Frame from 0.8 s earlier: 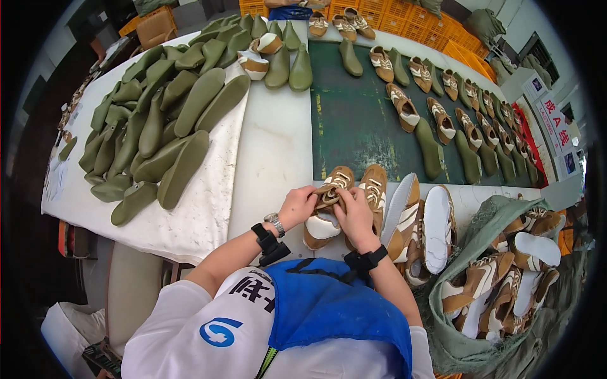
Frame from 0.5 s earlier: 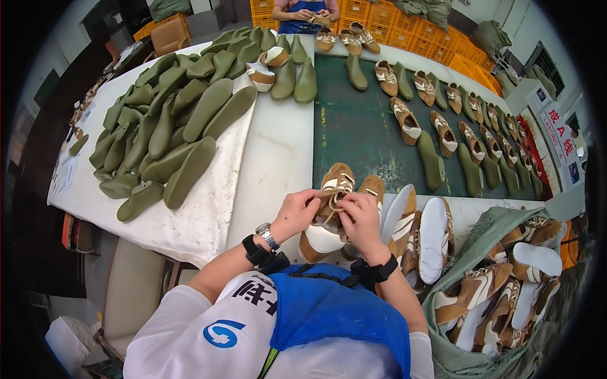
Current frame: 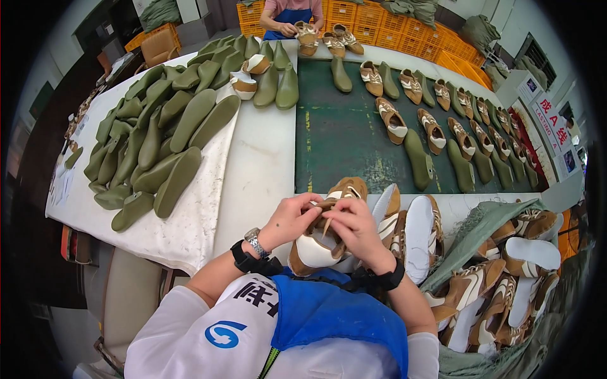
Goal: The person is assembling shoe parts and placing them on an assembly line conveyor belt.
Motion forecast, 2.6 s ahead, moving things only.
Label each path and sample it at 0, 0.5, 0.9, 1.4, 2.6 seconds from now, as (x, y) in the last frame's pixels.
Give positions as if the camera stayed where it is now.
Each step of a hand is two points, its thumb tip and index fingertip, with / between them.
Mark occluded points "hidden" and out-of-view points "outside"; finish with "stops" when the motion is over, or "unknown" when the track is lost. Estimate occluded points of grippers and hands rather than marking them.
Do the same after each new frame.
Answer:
brown and white sneaker upper: (325, 227) (329, 230) (330, 230) (331, 228) (327, 191)
left hand: (316, 208)/(322, 204) (321, 207)/(325, 208) (322, 209)/(326, 208) (322, 211)/(326, 207) (319, 249)/(330, 227)
right hand: (332, 224)/(327, 217) (344, 213)/(344, 212) (341, 215)/(343, 219) (340, 211)/(342, 214) (347, 227)/(345, 231)

